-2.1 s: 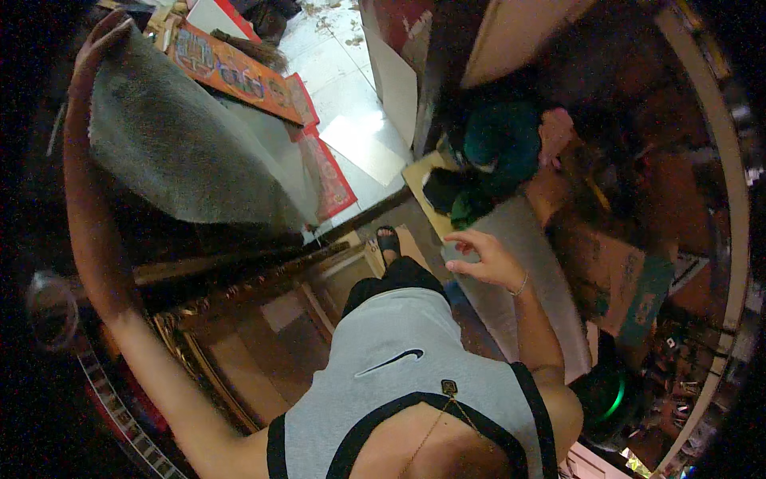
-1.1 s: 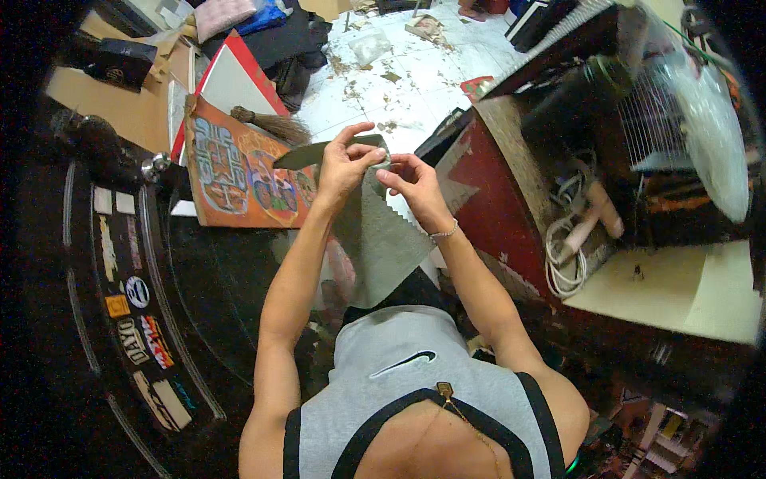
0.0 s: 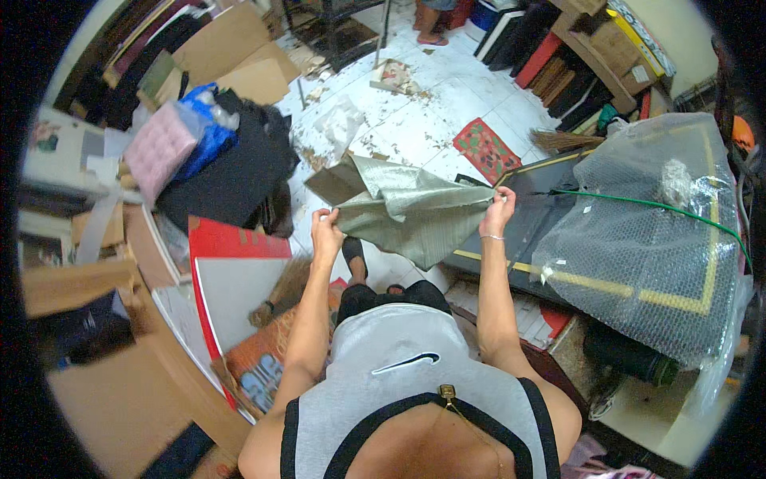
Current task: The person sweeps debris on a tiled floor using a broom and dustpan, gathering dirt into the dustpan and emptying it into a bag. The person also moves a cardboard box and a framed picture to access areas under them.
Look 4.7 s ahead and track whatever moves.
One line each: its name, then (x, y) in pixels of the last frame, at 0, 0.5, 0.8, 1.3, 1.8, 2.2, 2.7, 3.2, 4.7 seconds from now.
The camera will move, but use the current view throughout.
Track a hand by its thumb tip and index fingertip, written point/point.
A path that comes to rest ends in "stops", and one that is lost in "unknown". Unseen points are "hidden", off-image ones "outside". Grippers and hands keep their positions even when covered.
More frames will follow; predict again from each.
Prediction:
green woven sack: (407, 210) (373, 166) (361, 151) (360, 167) (369, 160) (419, 118) (530, 51) (499, 82) (516, 46)
left hand: (331, 226)/(336, 211) (357, 197)/(381, 165) (352, 186)/(362, 174) (309, 167)/(321, 161) (300, 162)/(295, 149) (370, 124)/(362, 96) (484, 43)/(483, 21) (461, 78)/(463, 66) (479, 50)/(480, 34)
right hand: (493, 194)/(496, 189) (383, 166)/(401, 158) (407, 143)/(422, 128) (410, 162)/(408, 161) (445, 157)/(448, 154) (473, 127)/(470, 110) (574, 76)/(581, 62) (535, 91)/(544, 82) (544, 56)/(551, 46)

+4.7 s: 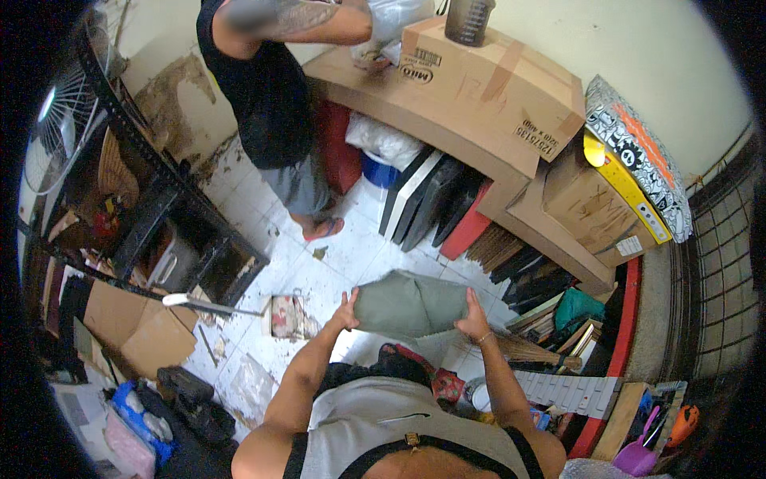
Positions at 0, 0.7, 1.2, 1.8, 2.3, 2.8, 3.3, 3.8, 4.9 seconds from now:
green woven sack: (409, 305) (388, 294) (370, 298) (368, 315) (360, 322) (356, 323) (341, 329) (329, 318) (359, 318)
long-handled cream dustpan: (285, 316) (285, 316) (283, 315) (269, 308) (284, 311) (286, 325) (284, 340) (271, 316) (311, 335)
crumpled floral-print sheet: (287, 316) (287, 316) (287, 316) (273, 309) (287, 312) (290, 326) (288, 341) (284, 316) hidden
left hand: (356, 322)/(355, 286) (247, 330)/(223, 328) (204, 281)/(208, 288) (112, 235)/(122, 246) (94, 235)/(106, 265) (75, 278)/(97, 308) (105, 240)/(119, 266) (359, 178)/(348, 168) (445, 184)/(428, 182)
right hand: (457, 322)/(471, 287) (412, 320)/(416, 288) (384, 332)/(389, 303) (362, 344)/(365, 321) (341, 337)/(346, 323) (335, 339)/(343, 317) (315, 340)/(319, 315) (289, 321)/(290, 302) (339, 322)/(337, 319)

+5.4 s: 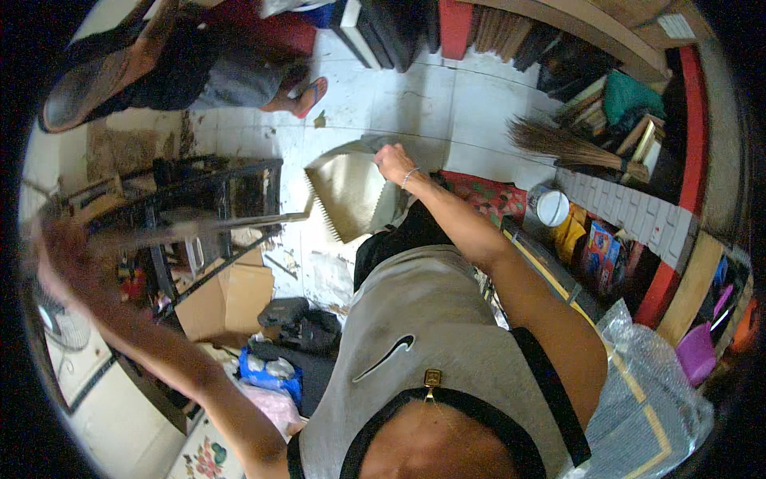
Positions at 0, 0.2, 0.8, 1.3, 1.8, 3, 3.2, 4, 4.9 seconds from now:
green woven sack: (377, 180) (397, 161) (482, 171) (524, 191) (508, 220) (481, 248) (489, 239) (511, 216) (511, 216)
long-handled cream dustpan: (345, 194) (347, 175) (354, 131) (350, 125) (385, 105) (437, 114) (421, 121) (389, 154) (374, 199)
stick broom with black band: (574, 148) (574, 148) (574, 148) (574, 148) (574, 148) (574, 148) (574, 148) (554, 134) (479, 93)
right hand: (382, 166)/(376, 160) (441, 161)/(432, 150) (531, 208)/(542, 195) (582, 229)/(576, 224) (534, 281)/(530, 276) (511, 282)/(516, 283) (554, 242)/(569, 241) (604, 152)/(607, 154) (524, 98)/(524, 111)

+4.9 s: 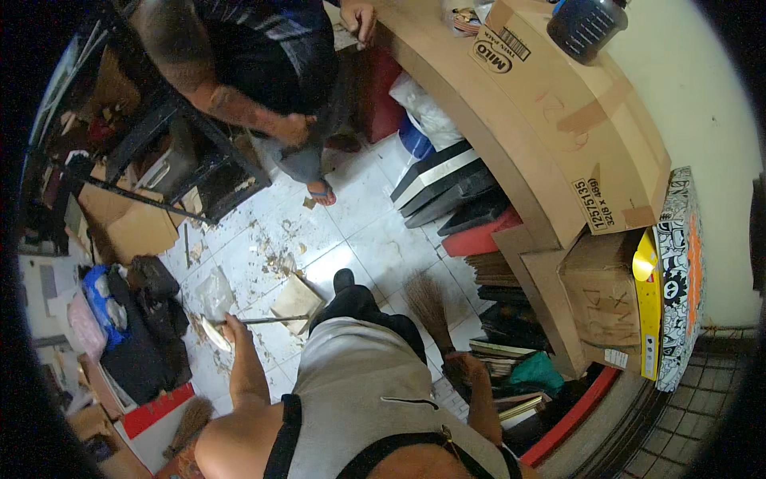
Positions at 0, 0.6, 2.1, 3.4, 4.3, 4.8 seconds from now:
long-handled cream dustpan: (296, 303) (285, 253) (284, 259) (267, 250) (237, 264) (238, 269)
stick broom with black band: (434, 321) (421, 287) (407, 278) (344, 253) (301, 249) (303, 221)
left hand: (225, 313)/(233, 320) (209, 288)/(218, 291) (199, 302)/(205, 306) (213, 301)/(220, 304) (208, 312)/(216, 315) (199, 318)/(207, 319)
right hand: (457, 357)/(449, 363) (429, 319)/(422, 324) (419, 331)/(425, 319) (357, 300)/(362, 282) (328, 296)/(333, 274) (329, 257)/(333, 236)

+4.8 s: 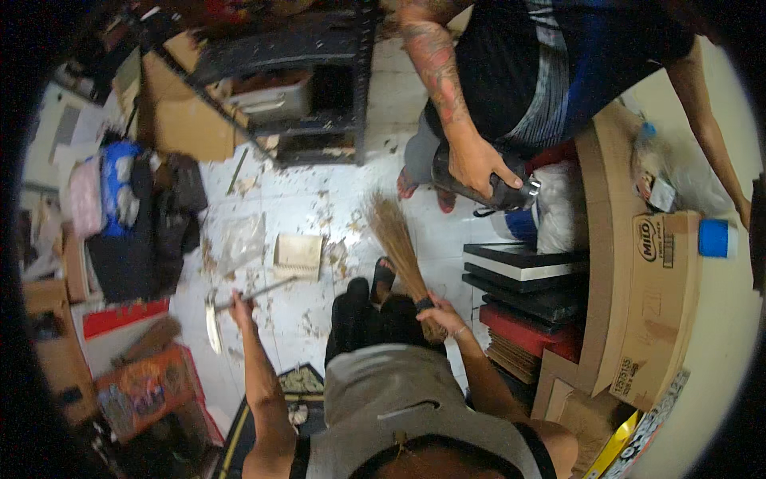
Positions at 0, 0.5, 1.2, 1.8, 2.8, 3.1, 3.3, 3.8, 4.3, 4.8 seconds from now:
stick broom with black band: (401, 254) (390, 255) (376, 225) (426, 163) (496, 64) (506, 72) (498, 82) (469, 111) (457, 128) (477, 103)
left hand: (232, 289)/(240, 292) (225, 278)/(232, 280) (236, 270)/(231, 274) (277, 289)/(280, 289) (387, 74)/(383, 77) (410, 21)/(407, 22) (429, 17)/(427, 17) (444, 37)/(443, 33) (447, 46)/(453, 42) (445, 33)/(445, 30)
right hand: (421, 317)/(427, 291) (404, 304)/(412, 284) (367, 255)/(368, 254) (409, 169)/(408, 174) (496, 69)/(497, 83) (502, 72)/(505, 86) (492, 83)/(498, 96) (462, 84)/(462, 96) (434, 71)/(432, 84) (450, 52)/(460, 71)

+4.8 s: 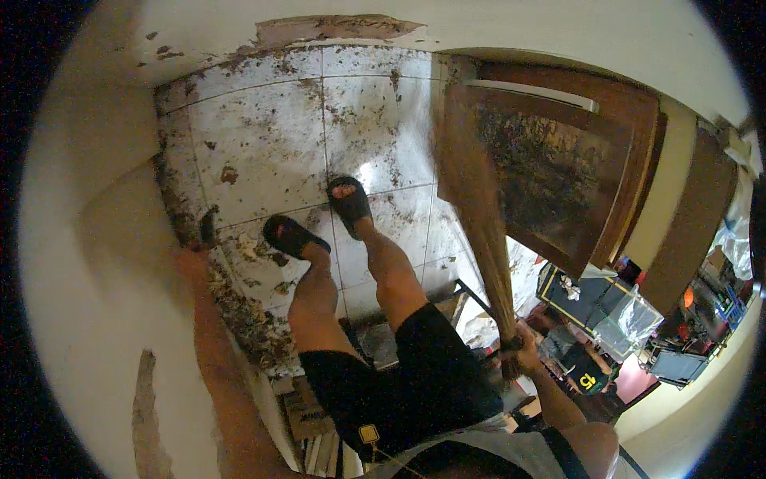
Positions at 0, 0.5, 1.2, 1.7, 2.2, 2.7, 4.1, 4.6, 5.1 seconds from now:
stick broom with black band: (481, 228) (413, 199) (424, 207) (462, 193) (466, 170) (458, 155) (380, 177) (373, 176) (370, 150)
small dark flat scrap: (207, 226) (239, 323) (279, 366) (295, 366) (278, 356) (285, 352) (304, 375) (299, 367) (369, 355)
left hand: (203, 246)/(193, 246) (236, 339)/(229, 340) (264, 378)/(257, 381) (280, 385)/(276, 388) (262, 377)/(254, 380) (271, 369)/(264, 373) (302, 389)/(296, 393) (302, 381)/(295, 385) (372, 369)/(371, 376)
right hand: (501, 351)/(511, 320) (434, 297)/(448, 256) (431, 303)/(439, 265) (447, 267)/(449, 233) (448, 234)/(454, 207) (432, 233)/(454, 202) (415, 273)/(416, 229) (453, 260)/(440, 214) (494, 213)/(468, 172)

